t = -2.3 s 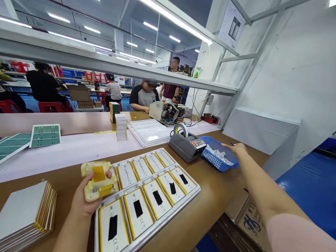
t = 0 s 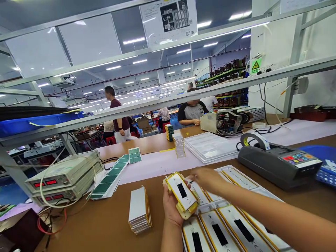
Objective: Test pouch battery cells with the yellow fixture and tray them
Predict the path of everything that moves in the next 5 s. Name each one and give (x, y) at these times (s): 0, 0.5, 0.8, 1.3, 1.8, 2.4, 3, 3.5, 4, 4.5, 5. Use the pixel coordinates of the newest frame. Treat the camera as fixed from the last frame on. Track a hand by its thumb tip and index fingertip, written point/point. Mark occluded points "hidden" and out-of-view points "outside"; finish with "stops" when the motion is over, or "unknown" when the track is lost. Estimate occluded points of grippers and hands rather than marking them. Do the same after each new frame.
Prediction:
yellow plastic fixture: (184, 202) (184, 200) (184, 195) (182, 198) (185, 202) (179, 201) (177, 197) (176, 191) (139, 194) (145, 193) (148, 177)
pouch cell with black tape: (268, 229) (268, 229) (268, 229) (268, 229) (268, 229) (268, 229) (268, 229) (251, 188) (257, 192) (258, 196) (258, 200)
silver pouch cell with yellow edges: (239, 173) (239, 173) (239, 173) (239, 173) (200, 170) (176, 190) (176, 186) (179, 185) hidden hidden hidden
thin black pry stick: hidden hidden hidden hidden hidden (236, 191) (254, 198) hidden hidden hidden hidden
left hand: (167, 183)/(179, 177) (169, 182)/(181, 179) (168, 178)/(180, 175) (168, 179)/(181, 178) (169, 182)/(183, 180) (162, 185)/(174, 178) (174, 186)/(176, 177) (178, 184)/(178, 182) (145, 192)/(136, 185) (146, 176)/(140, 178) (154, 180)/(147, 173)
right hand: (190, 176)/(193, 179) (257, 170)/(261, 174) (250, 166)/(252, 167) (238, 163)/(246, 172) (202, 167)/(203, 171) (234, 185)/(238, 189) (258, 194)/(261, 198) (250, 179)/(250, 185) (257, 178)/(259, 188) (255, 182)/(259, 191) (254, 184)/(260, 194)

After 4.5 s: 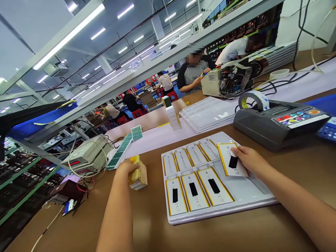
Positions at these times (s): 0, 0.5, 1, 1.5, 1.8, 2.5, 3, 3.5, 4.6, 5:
yellow plastic fixture: (134, 168) (131, 157) (166, 168) (165, 170) (166, 169) (167, 172) (165, 174) (164, 171) (152, 165) (130, 168)
pouch cell with black tape: (233, 160) (232, 163) (189, 161) (162, 164) (163, 162) (163, 165) hidden hidden hidden hidden
pouch cell with black tape: (214, 186) (214, 186) (214, 186) (214, 186) (214, 186) (214, 186) (214, 186) (214, 186) (199, 156) (199, 162)
silver pouch cell with yellow edges: (211, 149) (211, 149) (211, 149) (211, 149) (211, 149) (195, 143) (163, 164) (164, 162) hidden hidden
thin black pry stick: hidden hidden hidden hidden (211, 143) (192, 151) (177, 157) (217, 173) hidden hidden
left hand: (134, 155)/(129, 157) (136, 159)/(131, 154) (156, 158)/(168, 157) (150, 160)/(162, 155) (151, 158)/(163, 153) (151, 159)/(163, 155) (148, 161)/(163, 155) (153, 158)/(163, 154) (153, 160)/(149, 154) (128, 161)/(124, 161)
right hand: (231, 149)/(234, 156) (230, 151)/(233, 158) (187, 148)/(188, 153) (183, 144)/(187, 146) (211, 139)/(210, 140) (190, 142)/(193, 145) (176, 155)/(180, 156) (220, 170)/(222, 171) (197, 153)/(204, 157) (197, 158)/(202, 161)

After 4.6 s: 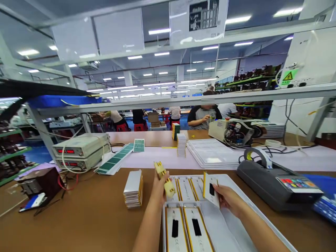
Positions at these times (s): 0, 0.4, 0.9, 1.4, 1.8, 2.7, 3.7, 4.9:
yellow plastic fixture: (164, 180) (138, 175) (140, 175) (170, 188) (168, 197) (167, 193) (165, 194) (140, 164)
pouch cell with black tape: (211, 189) (212, 194) (213, 195) (206, 191) (168, 186) (165, 184) hidden hidden
pouch cell with black tape: (196, 228) (196, 228) (196, 228) (196, 228) (196, 228) (196, 228) (196, 228) (209, 205)
silver pouch cell with yellow edges: (199, 187) (199, 187) (199, 187) (199, 187) (199, 187) (199, 187) (164, 183) hidden
left hand: (168, 175)/(163, 168) (138, 167)/(135, 165) (143, 165)/(138, 162) (163, 177)/(174, 180) (158, 176)/(171, 176) (155, 175)/(168, 175) (151, 177)/(165, 175) (150, 168)/(141, 158)
right hand: (211, 185)/(216, 192) (211, 189)/(214, 195) (213, 189)/(213, 193) (205, 186)/(208, 191) (167, 181)/(172, 176) (203, 177)/(206, 185) (202, 198)/(204, 200) (210, 200)/(213, 207)

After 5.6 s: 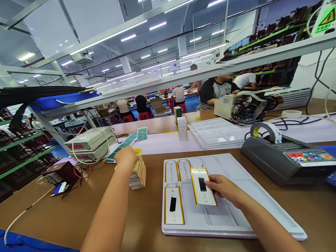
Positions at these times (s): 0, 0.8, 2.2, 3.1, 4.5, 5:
yellow plastic fixture: (136, 160) (165, 181) (160, 178) (159, 178) (129, 162) (132, 159)
pouch cell with black tape: (203, 185) (165, 172) (157, 171) hidden hidden hidden
pouch cell with black tape: (173, 204) (173, 204) (173, 204) (173, 204) (195, 176) (195, 174)
silver pouch cell with yellow edges: (185, 170) hidden (179, 162) (159, 170) hidden hidden
left hand: (140, 157)/(134, 151) (154, 163)/(168, 162) (148, 163)/(160, 162) (151, 165)/(158, 161) (135, 161)/(129, 154) (136, 159)/(130, 152)
right hand: (202, 182)/(205, 185) (169, 166)/(174, 168) (180, 161)/(183, 164) (187, 197)/(188, 201) (196, 173)/(199, 176) (196, 172)/(199, 174)

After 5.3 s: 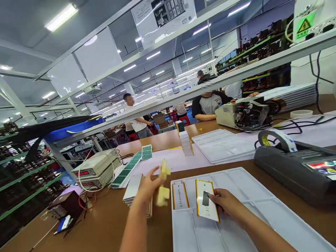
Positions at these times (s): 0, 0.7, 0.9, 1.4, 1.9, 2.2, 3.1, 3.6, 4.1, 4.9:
yellow plastic fixture: (147, 190) (176, 205) (173, 204) (163, 200) (161, 199) (166, 202) (167, 197) (170, 195) (172, 194) (172, 192)
pouch cell with black tape: (206, 200) (181, 191) (171, 194) (162, 193) (161, 192) (165, 194) hidden hidden hidden hidden
silver pouch cell with yellow edges: (180, 195) (180, 195) (180, 195) (180, 195) (178, 185) (173, 178) (165, 188) (171, 189) stops
right hand: (207, 196)/(209, 199) (182, 188)/(184, 188) (181, 182)/(187, 185) (190, 192)/(188, 190) (179, 180)/(180, 179) (175, 173)/(176, 175) (216, 194)/(213, 191) (216, 193)/(213, 194) stops

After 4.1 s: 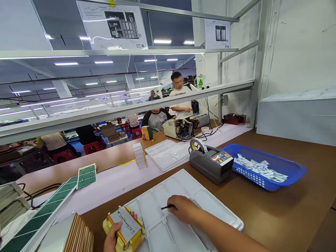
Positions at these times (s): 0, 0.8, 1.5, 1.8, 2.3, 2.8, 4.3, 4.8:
yellow plastic fixture: (124, 232) (125, 228) (124, 230) (125, 230) (126, 234) (68, 242) (52, 239) (52, 239)
silver pouch cell with yellow edges: (125, 223) (126, 222) (126, 223) (126, 222) (127, 224) (81, 222) hidden hidden
thin black pry stick: (166, 207) (166, 208) (166, 209) (166, 209) (166, 210) (169, 215) (168, 211) (168, 211)
left hand: (127, 222)/(125, 210) (128, 221)/(128, 209) (128, 221)/(126, 211) (129, 220)/(125, 211) (127, 221)/(128, 210) (86, 216)/(86, 205) (71, 225)/(56, 222) (70, 222)/(55, 224)
right hand: (171, 209)/(168, 211) (170, 210)/(168, 211) (170, 210)/(167, 212) (170, 210)/(168, 212) (171, 211)/(169, 214) (173, 215)/(173, 219) (173, 211)/(171, 215) (173, 212)/(170, 215)

